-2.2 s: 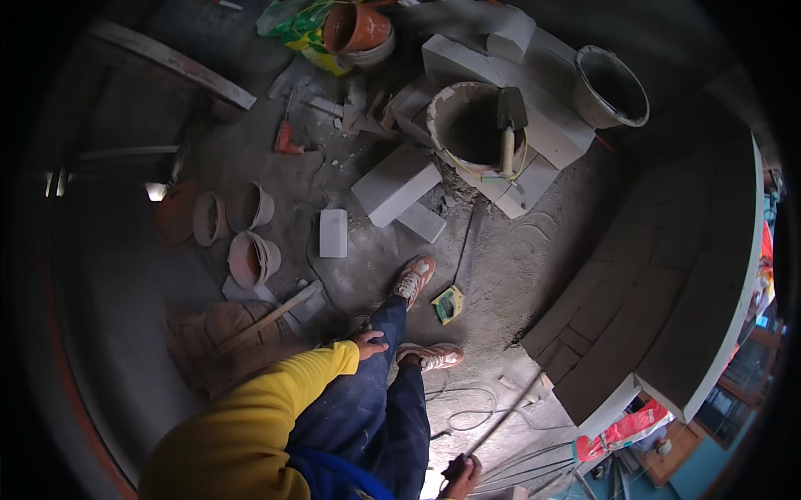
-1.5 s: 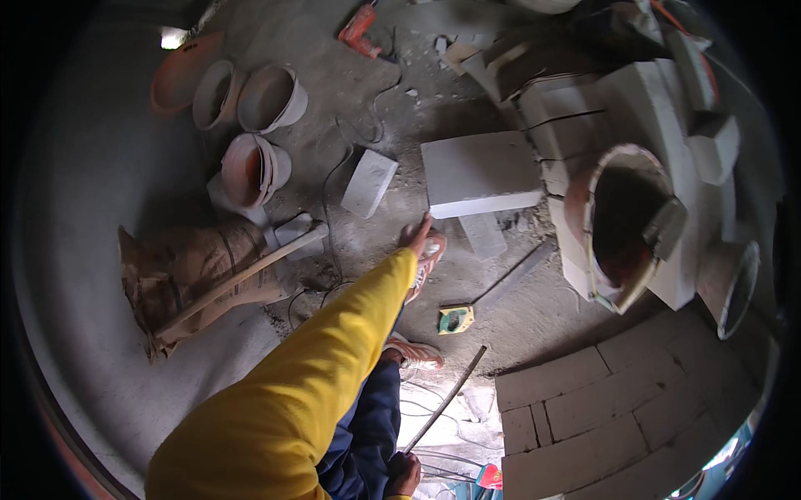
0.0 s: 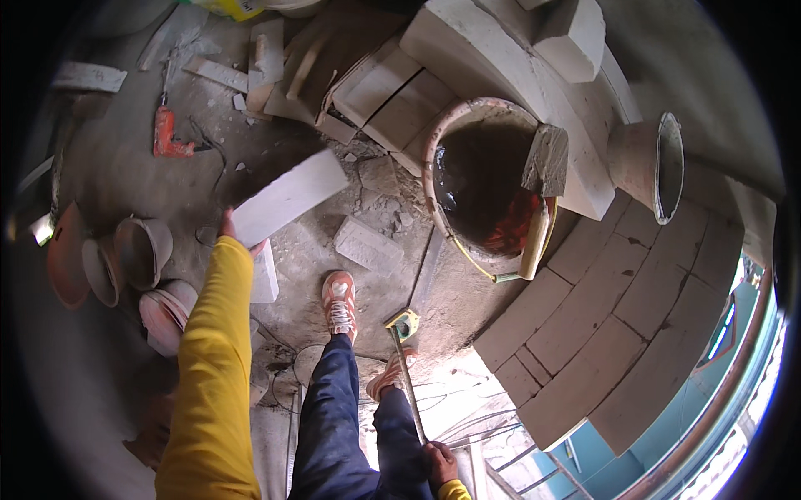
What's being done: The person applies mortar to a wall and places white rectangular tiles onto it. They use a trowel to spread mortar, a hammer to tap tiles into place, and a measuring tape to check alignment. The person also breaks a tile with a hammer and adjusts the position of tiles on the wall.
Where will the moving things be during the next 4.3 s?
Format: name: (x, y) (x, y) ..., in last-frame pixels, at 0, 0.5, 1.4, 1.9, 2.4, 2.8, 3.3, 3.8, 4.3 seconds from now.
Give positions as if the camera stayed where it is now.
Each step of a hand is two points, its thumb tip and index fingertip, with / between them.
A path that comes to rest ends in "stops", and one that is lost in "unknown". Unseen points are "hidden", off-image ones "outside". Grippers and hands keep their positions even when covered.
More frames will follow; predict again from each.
small chipped white block: (571, 37) (571, 37) (585, 35) (441, 142) (302, 319) (315, 292) (325, 305) (312, 290) (309, 296)
black tape measure: (429, 457) (442, 430) (461, 407) (452, 417) (452, 350) (459, 279) (464, 284) stops
wooden-handled hatchet hammer: hidden hidden hidden hidden hidden hidden hidden (471, 378) (478, 395)
left hand: (228, 208)/(247, 213) (225, 169)/(215, 182) (579, 59)/outside (419, 207)/(311, 111) (296, 346)/(276, 299) (299, 310)/(334, 290) (331, 331)/(318, 308) (316, 314)/(275, 289) (309, 315)/(287, 290)
right hand: (428, 448)/(426, 446) (437, 428)/(436, 422) (471, 400)/(457, 398) (470, 408)/(457, 402) (449, 347)/(456, 341) (450, 282)/(465, 274) (443, 327)/(444, 325) (468, 378)/(459, 384) (475, 406)/(479, 407)

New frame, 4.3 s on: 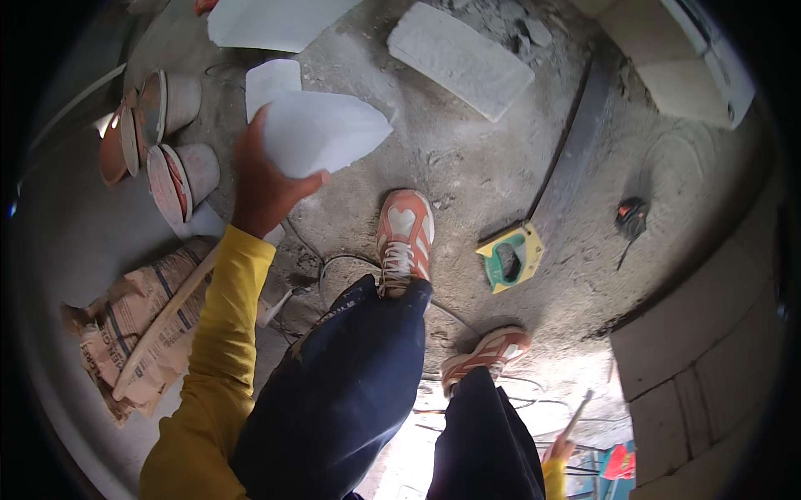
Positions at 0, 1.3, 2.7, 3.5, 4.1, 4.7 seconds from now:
wooden-handled hatchet hammer: (574, 420) (409, 131) (403, 101) (360, 124) (380, 92) (369, 113)
left hand: (320, 173)/(274, 107) (330, 166)/(280, 107) (331, 164)/(281, 109) (331, 161)/(279, 107) (332, 161)/(281, 105) (327, 165)/(277, 108)
right hand: (563, 433)/(566, 437) (402, 206)/(425, 195) (389, 197)/(409, 174) (389, 197)/(406, 171) (384, 180)/(402, 150) (387, 197)/(408, 168)

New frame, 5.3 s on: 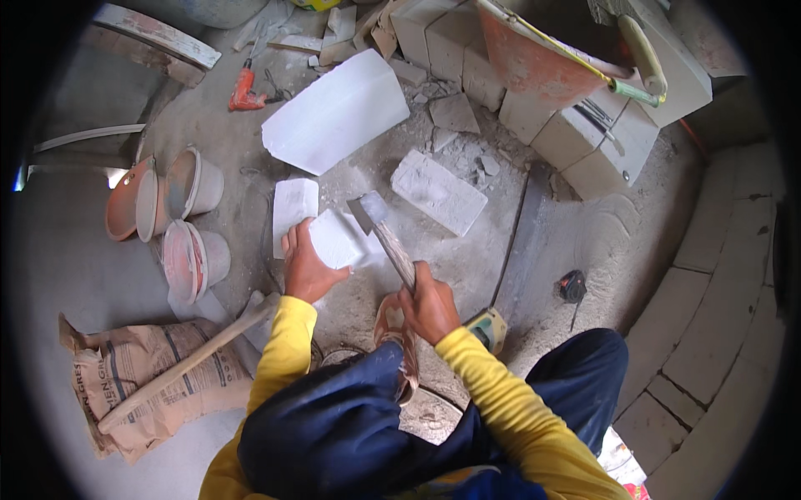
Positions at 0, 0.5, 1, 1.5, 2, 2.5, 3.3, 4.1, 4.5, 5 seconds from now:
wooden-handled hatchet hammer: (387, 237) (417, 236) (375, 228) (393, 218) (395, 243) (418, 233) (392, 238) (400, 230) (410, 244) (401, 232)
right hand: (404, 292)/(414, 274) (405, 286)/(419, 269) (392, 273)/(404, 253) (395, 272)/(407, 254) (408, 289)/(418, 275) (401, 287)/(417, 267) (403, 276)/(414, 260) (400, 279)/(410, 261) (407, 287)/(419, 269) (413, 273)/(422, 259)

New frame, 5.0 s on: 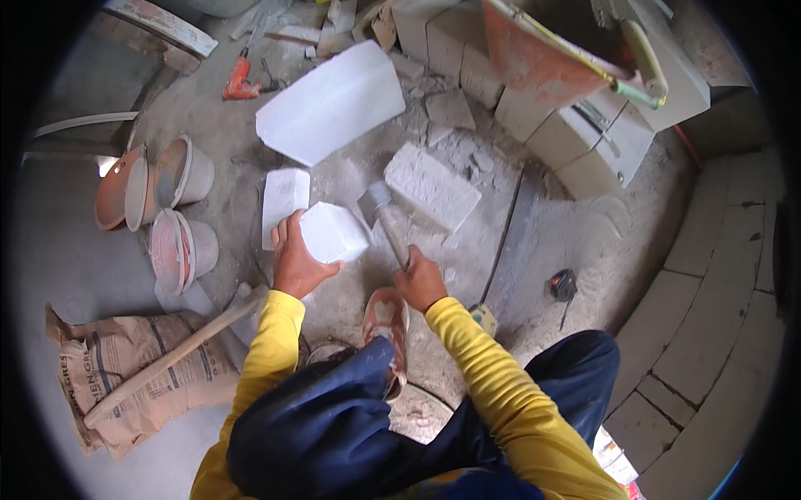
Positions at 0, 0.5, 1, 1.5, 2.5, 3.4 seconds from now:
small chipped white block: (334, 234) (325, 262) (313, 212) (318, 255) (326, 242) (322, 246)
wooden-handled hatchet hammer: (389, 226) (414, 259) (448, 240) (412, 237) (371, 251) (359, 220)
left hand: (336, 259)/(305, 208) (290, 263)/(326, 254) (330, 243)/(275, 217) (327, 290)/(266, 244) (335, 274)/(294, 227) (332, 271)/(293, 226)
right hand: (401, 268)/(410, 253) (413, 299)/(421, 290) (439, 280)/(449, 276) (407, 282)/(419, 273) (374, 289)/(390, 274) (356, 264)/(379, 251)

